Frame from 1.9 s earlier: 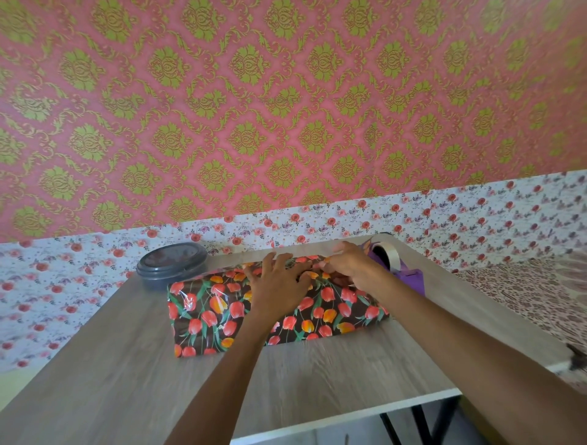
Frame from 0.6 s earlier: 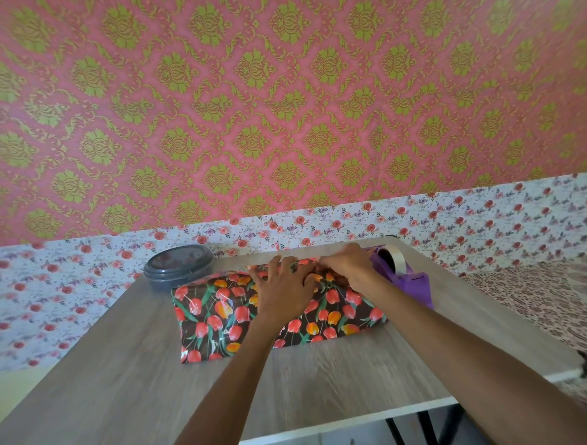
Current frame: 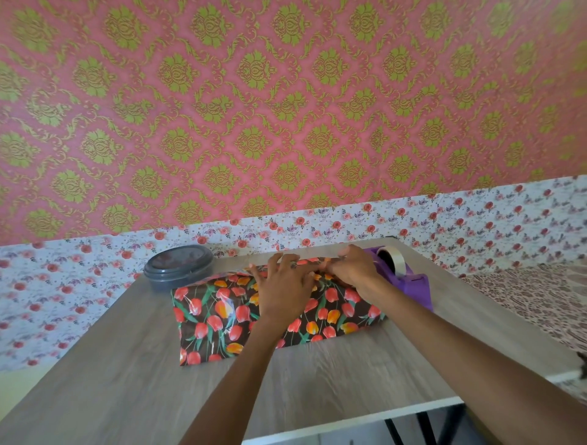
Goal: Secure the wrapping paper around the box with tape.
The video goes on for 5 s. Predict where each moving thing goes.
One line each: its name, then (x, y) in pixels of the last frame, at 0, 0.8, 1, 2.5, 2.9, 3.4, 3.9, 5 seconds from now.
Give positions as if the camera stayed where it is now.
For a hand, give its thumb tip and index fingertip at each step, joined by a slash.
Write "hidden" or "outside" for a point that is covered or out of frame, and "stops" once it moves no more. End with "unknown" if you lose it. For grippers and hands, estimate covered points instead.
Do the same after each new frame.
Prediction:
left hand: (311, 268)/(317, 261) (323, 274)/(321, 266) (324, 275)/(320, 270) (325, 275)/(321, 271) (324, 276)/(320, 272) (324, 275)/(321, 271) (325, 274)/(323, 269) (245, 279)/(249, 270)
right hand: (324, 261)/(338, 260) (415, 264)/(426, 280) (412, 264)/(418, 271) (407, 280)/(404, 278) (403, 286)/(401, 286) (407, 285)/(408, 284) (413, 273)/(408, 272) (273, 259)/(275, 259)

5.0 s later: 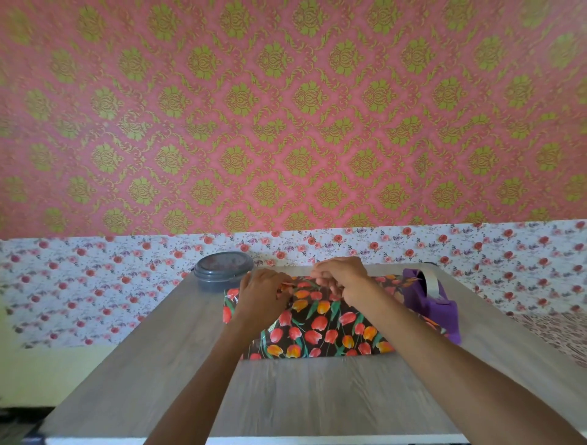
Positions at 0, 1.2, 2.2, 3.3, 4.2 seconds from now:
right hand: (316, 271)/(318, 272) (309, 273)/(311, 270) (307, 282)/(313, 283) (317, 284)/(321, 289) (318, 280)/(315, 278)

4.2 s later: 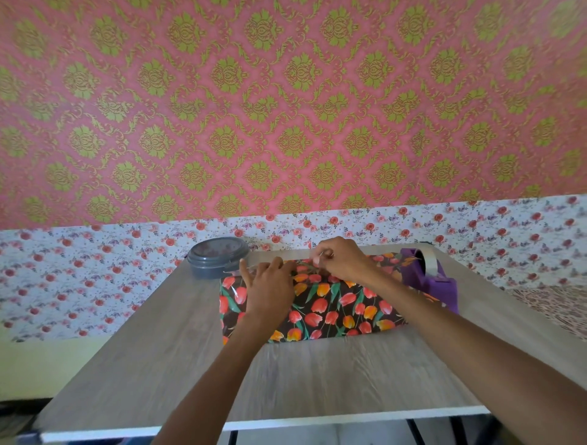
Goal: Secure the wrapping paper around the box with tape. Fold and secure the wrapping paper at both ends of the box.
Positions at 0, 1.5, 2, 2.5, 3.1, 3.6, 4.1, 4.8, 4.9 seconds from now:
box wrapped in tulip-print paper: (316, 303) (320, 300) (321, 299) (316, 308) (317, 295) (328, 212) (323, 213) (332, 236) (332, 236)
left hand: (286, 271)/(295, 262) (355, 283)/(340, 264) (346, 273)/(339, 260) (323, 264)/(305, 252) (314, 250)/(300, 254) (315, 189)/(301, 214) (315, 217)/(298, 211) (324, 244)/(308, 233) (324, 249)/(306, 236)
right hand: (318, 262)/(314, 260) (377, 268)/(367, 263) (367, 272)/(364, 270) (355, 302)/(353, 280) (358, 236)/(358, 248) (334, 214)/(353, 197) (330, 224)/(352, 207) (355, 232)/(363, 234) (349, 234)/(359, 234)

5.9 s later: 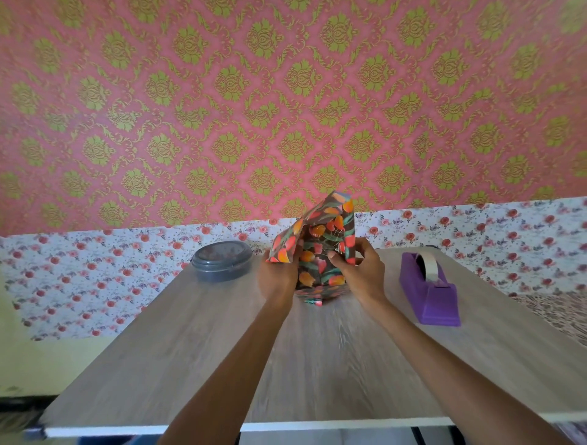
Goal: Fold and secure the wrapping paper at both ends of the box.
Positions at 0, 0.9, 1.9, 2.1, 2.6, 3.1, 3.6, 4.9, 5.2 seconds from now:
box wrapped in tulip-print paper: (320, 251) (335, 253) (340, 254) (340, 252) (341, 254) (335, 250) (338, 254) (336, 250) (340, 250)
left hand: (297, 242)/(286, 250) (320, 262)/(307, 251) (330, 268)/(316, 259) (332, 261)/(316, 254) (326, 262)/(324, 269) (316, 239)/(314, 246) (309, 238)/(310, 251) (336, 262)/(323, 259) (341, 261)/(321, 257)
right hand: (329, 252)/(344, 245) (331, 259)/(362, 247) (339, 269)/(367, 253) (340, 265)/(367, 250) (344, 254)/(368, 254) (339, 251)/(364, 254) (339, 254)/(367, 251) (381, 254)/(376, 264) (464, 279)/(467, 295)

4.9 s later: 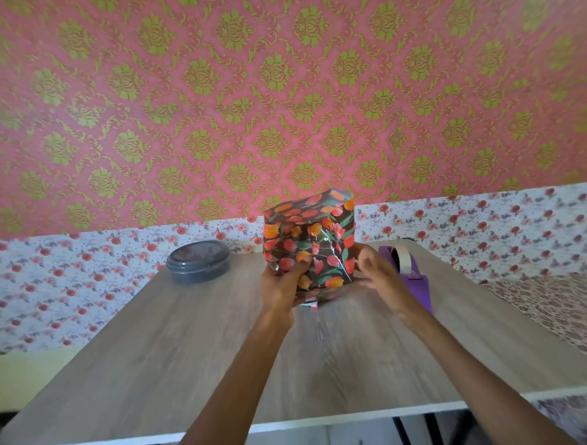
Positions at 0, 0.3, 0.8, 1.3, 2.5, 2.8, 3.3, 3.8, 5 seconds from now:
box wrapped in tulip-print paper: (310, 247) (314, 246) (323, 250) (324, 250) (326, 252) (324, 256) (317, 250) (318, 249) (323, 250)
left hand: (310, 259)/(297, 257) (314, 258)/(296, 254) (320, 262)/(300, 258) (320, 264)/(302, 259) (322, 266)/(302, 259) (323, 268)/(307, 265) (317, 265)/(300, 262) (320, 264)/(302, 260) (316, 256)/(295, 259)
right hand: (352, 250)/(349, 260) (435, 270)/(438, 285) (410, 279)/(413, 277) (406, 266)/(404, 265) (398, 287)/(398, 288) (338, 270)/(333, 244) (320, 248)/(324, 228) (325, 246)/(326, 213) (326, 250)/(363, 252)

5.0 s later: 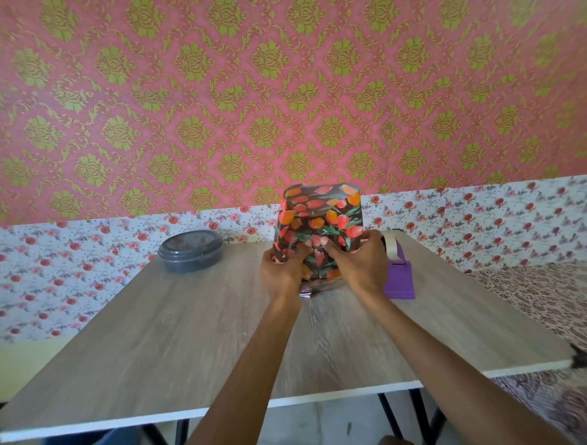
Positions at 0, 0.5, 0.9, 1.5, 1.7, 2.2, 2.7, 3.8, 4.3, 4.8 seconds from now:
box wrapped in tulip-print paper: (317, 238) (309, 235) (306, 238) (306, 239) (307, 241) (311, 241) (311, 247) (312, 250) (310, 257) (314, 259)
left hand: (311, 243)/(290, 246) (270, 229)/(282, 250) (264, 220)/(279, 235) (266, 221)/(272, 231) (266, 219)/(271, 232) (306, 211)/(292, 172) (333, 197)/(340, 197) (265, 240)/(281, 216) (252, 253)/(276, 237) (275, 207)/(283, 239)
right hand: (320, 237)/(356, 239) (334, 235)/(344, 253) (337, 229)/(340, 244) (342, 225)/(346, 237) (342, 222)/(349, 237) (344, 228)/(344, 236) (345, 226)/(347, 236) (353, 225)/(348, 218) (345, 261)/(337, 235) (342, 223)/(346, 231)

